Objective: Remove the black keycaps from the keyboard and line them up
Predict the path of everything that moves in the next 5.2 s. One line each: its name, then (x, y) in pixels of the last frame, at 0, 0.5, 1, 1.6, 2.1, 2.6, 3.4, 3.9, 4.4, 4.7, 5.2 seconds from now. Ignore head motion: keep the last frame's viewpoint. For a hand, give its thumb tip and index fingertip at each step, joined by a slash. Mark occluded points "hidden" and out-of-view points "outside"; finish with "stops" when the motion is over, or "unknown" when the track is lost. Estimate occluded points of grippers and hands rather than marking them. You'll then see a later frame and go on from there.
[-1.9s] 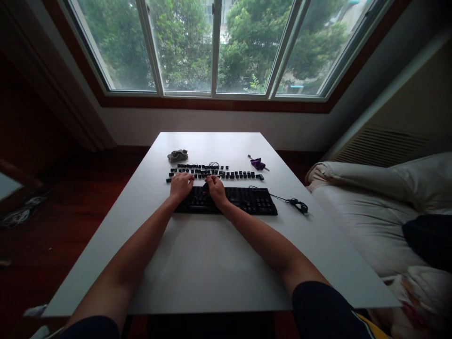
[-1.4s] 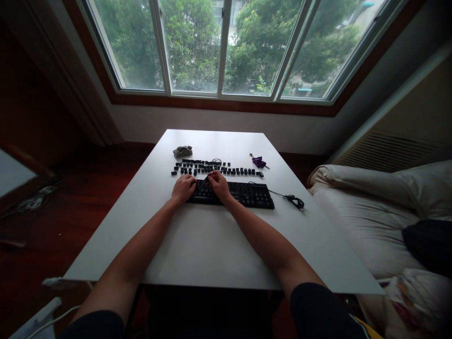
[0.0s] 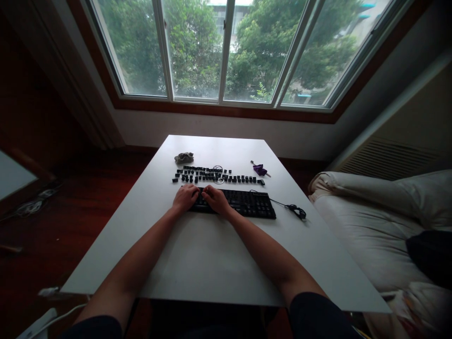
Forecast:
small keycap puller: (201, 193) (203, 192) (209, 191) (210, 190) (211, 191) (212, 190) stops
black keycap: hidden hidden (204, 195) (206, 193) (208, 195) (205, 191) (202, 177) stops
left hand: (198, 193)/(200, 192) (198, 193)/(200, 193) (202, 201)/(205, 197) (204, 199)/(208, 191) (206, 200)/(210, 196) (204, 195)/(205, 192) (203, 181)/(204, 179) stops
right hand: (204, 194)/(203, 195) (207, 190)/(206, 194) (212, 186)/(211, 191) (213, 184)/(213, 188) stops

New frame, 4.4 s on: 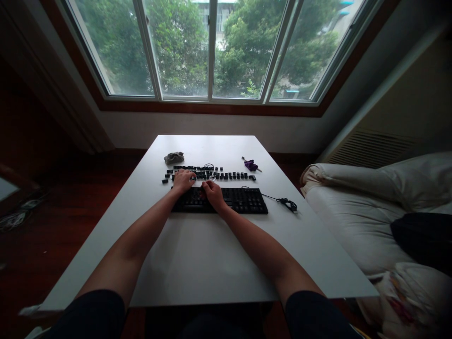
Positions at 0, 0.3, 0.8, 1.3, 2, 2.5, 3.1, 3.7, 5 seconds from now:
left hand: (195, 181)/(196, 178) (194, 182)/(193, 181) (193, 181)/(193, 180) (192, 181)/(192, 179) (190, 182)/(189, 178) (187, 182)/(188, 179) (186, 181)/(189, 178) (178, 180)/(181, 176) (189, 185)/(192, 183)

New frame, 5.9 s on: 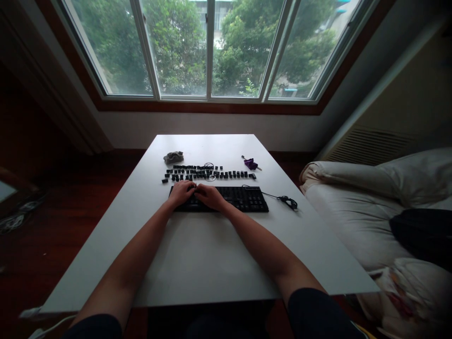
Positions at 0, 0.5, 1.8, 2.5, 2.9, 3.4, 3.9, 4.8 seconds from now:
small keycap puller: (196, 190) (198, 189) (203, 187) (202, 187) (202, 187) (203, 186) (206, 184) (206, 184)
black keycap: hidden hidden (199, 190) (198, 190) (198, 190) (196, 188) (196, 190) (188, 179)
left hand: (194, 189)/(196, 187) (195, 189)/(197, 187) (197, 194)/(201, 190) (195, 194)/(200, 188) (195, 193)/(199, 188) (195, 192)/(198, 186) (196, 193)/(198, 189) (188, 181)/(190, 177)
right hand: (197, 195)/(198, 195) (199, 187)/(200, 192) (206, 180)/(206, 184) (205, 181)/(205, 185) (205, 182)/(205, 185) (205, 181)/(206, 184) (208, 179)/(208, 184) (209, 178)/(209, 184)

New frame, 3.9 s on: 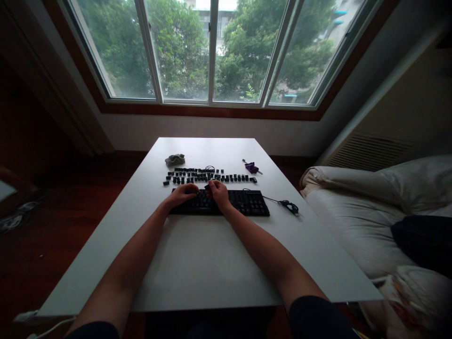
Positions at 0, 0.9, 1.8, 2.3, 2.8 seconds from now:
black keycap: (197, 192) (189, 182) (198, 177) stops
left hand: (197, 196)/(199, 191) (189, 183)/(191, 179) (198, 182)/(200, 180) stops

